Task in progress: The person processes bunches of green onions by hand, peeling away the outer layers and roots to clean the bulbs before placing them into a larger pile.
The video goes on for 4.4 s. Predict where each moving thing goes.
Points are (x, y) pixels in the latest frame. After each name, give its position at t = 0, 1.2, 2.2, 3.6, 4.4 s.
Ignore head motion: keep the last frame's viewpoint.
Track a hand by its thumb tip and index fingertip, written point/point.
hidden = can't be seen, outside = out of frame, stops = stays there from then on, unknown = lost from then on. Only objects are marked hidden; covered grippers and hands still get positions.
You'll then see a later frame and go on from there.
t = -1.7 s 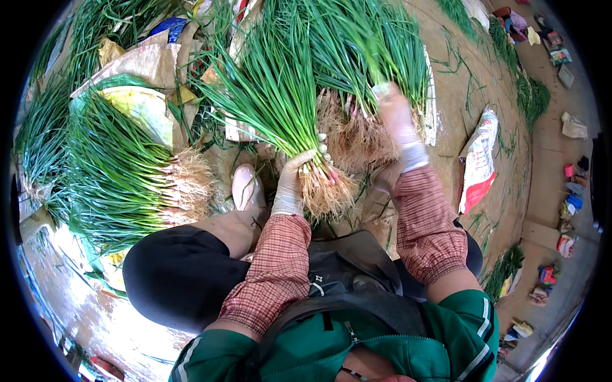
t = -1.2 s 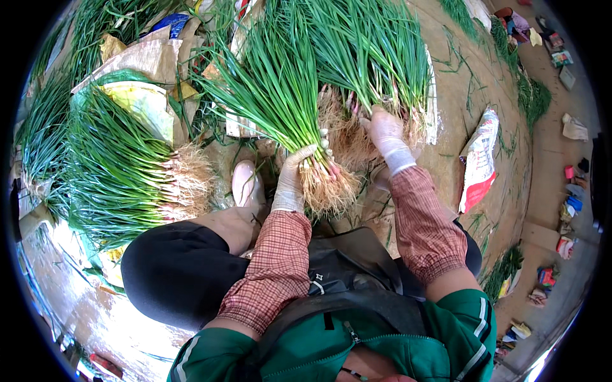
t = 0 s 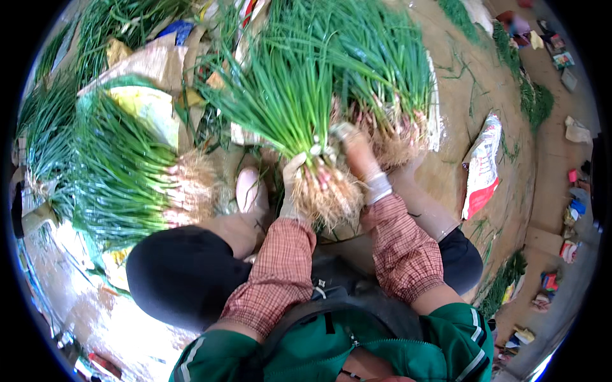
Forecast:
bunch of green onions: (295, 119) (307, 117) (305, 118) (304, 122) (311, 115)
left hand: (305, 154)/(323, 149) (318, 151)/(335, 146) (317, 149)/(334, 144) (310, 154)/(335, 142) (311, 146)/(331, 130)
right hand: (345, 128)/(335, 130) (430, 116)/(431, 111) (406, 90)/(409, 92) (361, 148)/(360, 151) (366, 156)/(360, 146)

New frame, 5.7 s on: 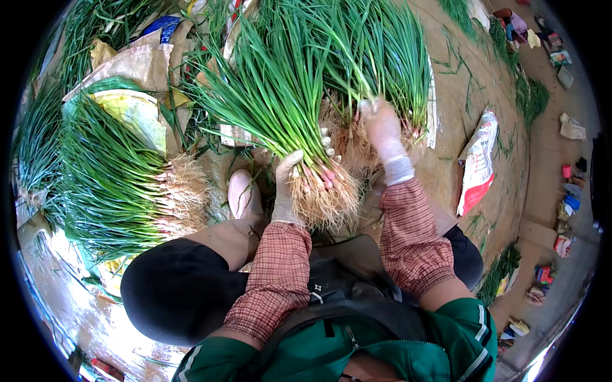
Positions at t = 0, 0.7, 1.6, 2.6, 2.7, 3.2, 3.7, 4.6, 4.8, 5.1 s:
bunch of green onions: (285, 119) (293, 119) (304, 111) outside outside hidden (102, 186) (123, 192) (127, 177) (130, 181)
left hand: (298, 150)/(319, 133) (295, 149)/(322, 135) (334, 136)/(358, 125) unknown
right hand: (362, 107)/(370, 109) (365, 106)/(374, 107) (340, 199)/(367, 142) (248, 94)/outside (239, 140)/(234, 99) (296, 187)/(290, 171) (124, 177)/(135, 142) (143, 198)/(142, 153) (164, 212)/(148, 162) (164, 213)/(148, 164)

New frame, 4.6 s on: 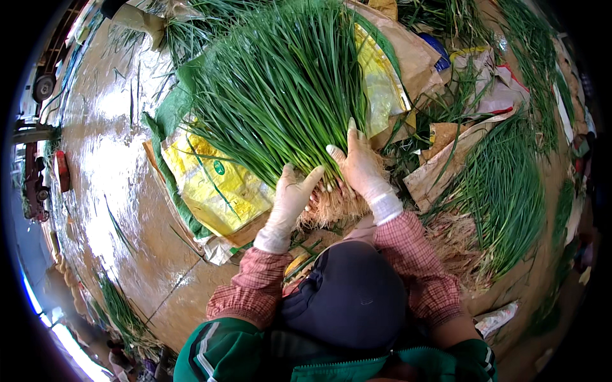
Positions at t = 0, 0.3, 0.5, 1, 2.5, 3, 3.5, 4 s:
bunch of green onions: (301, 119) (314, 113) (311, 117) (311, 117) hidden hidden hidden hidden
bunch of green onions: hidden hidden hidden hidden (475, 211) (482, 205) (472, 217) (483, 224)
left hand: (317, 169)/(296, 162) (311, 133)/(309, 127) (316, 70)/(296, 63) (288, 68)/(291, 74) (482, 247)/(476, 239) (473, 232)/(469, 232) (462, 237)/(462, 245) (479, 254)/(483, 250)
right hand: (325, 150)/(357, 120) (316, 173)/(353, 131) (313, 173)/(348, 131) (313, 172)/(348, 132) (489, 275)/(491, 272) (483, 245)/(478, 241) (455, 272)/(456, 272) (486, 273)/(489, 260)

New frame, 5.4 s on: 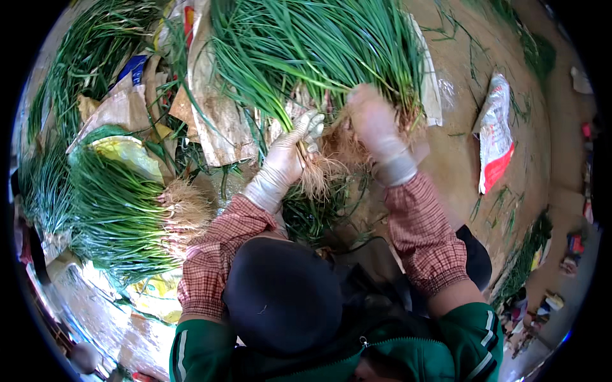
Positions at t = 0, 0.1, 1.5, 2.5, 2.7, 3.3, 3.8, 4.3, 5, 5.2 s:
bunch of green onions: (273, 100) (270, 101) (331, 88) (272, 54) (308, 77) (330, 93) (325, 89) (332, 92) (327, 95) (323, 97)
left hand: (302, 121)/(312, 115) (301, 120)/(311, 113) (356, 117)/(361, 118) (310, 72)/(321, 48) (342, 99)/(351, 95) (366, 121)/(357, 116) (356, 120)/(355, 127) (355, 123)/(354, 127) (339, 117)/(353, 120) (335, 119)/(345, 122)
right hand: (358, 93)/(362, 94) (347, 102)/(352, 104) (420, 142)/(408, 143) (418, 109)/(421, 105) (420, 111)/(425, 102) (390, 120)/(396, 122) (392, 96)/(394, 91) (357, 135)/(358, 131) (396, 144)/(394, 132) (351, 111)/(348, 104)

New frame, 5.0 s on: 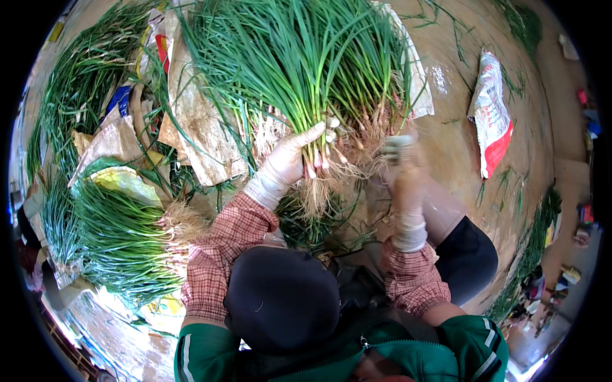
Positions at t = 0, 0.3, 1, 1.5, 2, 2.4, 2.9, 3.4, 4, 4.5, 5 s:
bunch of green onions: (304, 103) (301, 105) (302, 102) (294, 101) (305, 103) (295, 107) (295, 106) (307, 110) (279, 108) (273, 112) (271, 115)
left hand: (318, 124)/(334, 124) (315, 126)/(328, 127) (337, 119)/(339, 104) (324, 128)/(329, 118) (329, 131)/(334, 127) (325, 135)/(329, 126) (323, 137)/(328, 128) (331, 147)/(334, 147) (292, 139)/(298, 113) (284, 149)/(304, 130) (281, 146)/(301, 130)
right hand: (382, 143)/(380, 131) (332, 116)/(329, 108) (372, 138)/(360, 121) (403, 122)/(399, 122) (392, 95)/(394, 99) (386, 108)/(385, 102) (368, 110)/(377, 102) (342, 120)/(334, 115) (410, 109)/(411, 106) (406, 127)/(406, 126) (359, 115)/(374, 93)

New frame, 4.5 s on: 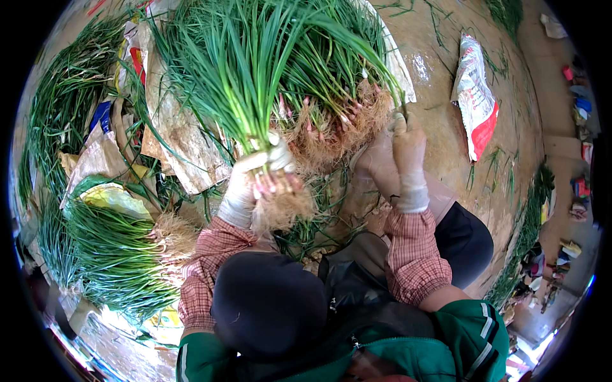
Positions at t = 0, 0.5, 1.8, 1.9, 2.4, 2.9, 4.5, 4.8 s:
bunch of green onions: (251, 115) (249, 118) (219, 100) (204, 109) (232, 110) (245, 127) (243, 131) (238, 133)
left hand: (264, 151)/(283, 129) (261, 148)/(280, 130) (242, 120)/(254, 110) (225, 130)/(241, 115) (249, 131)/(269, 112) (268, 157)/(282, 133) (255, 155)/(280, 154) (252, 155)/(277, 154)
right hand: (387, 118)/(388, 116) (339, 109)/(353, 86) (334, 48)/(342, 45) (359, 38)/(367, 40) (365, 50)/(373, 42) (291, 148)/(293, 151) (312, 150)/(307, 145) (298, 142)/(300, 136)

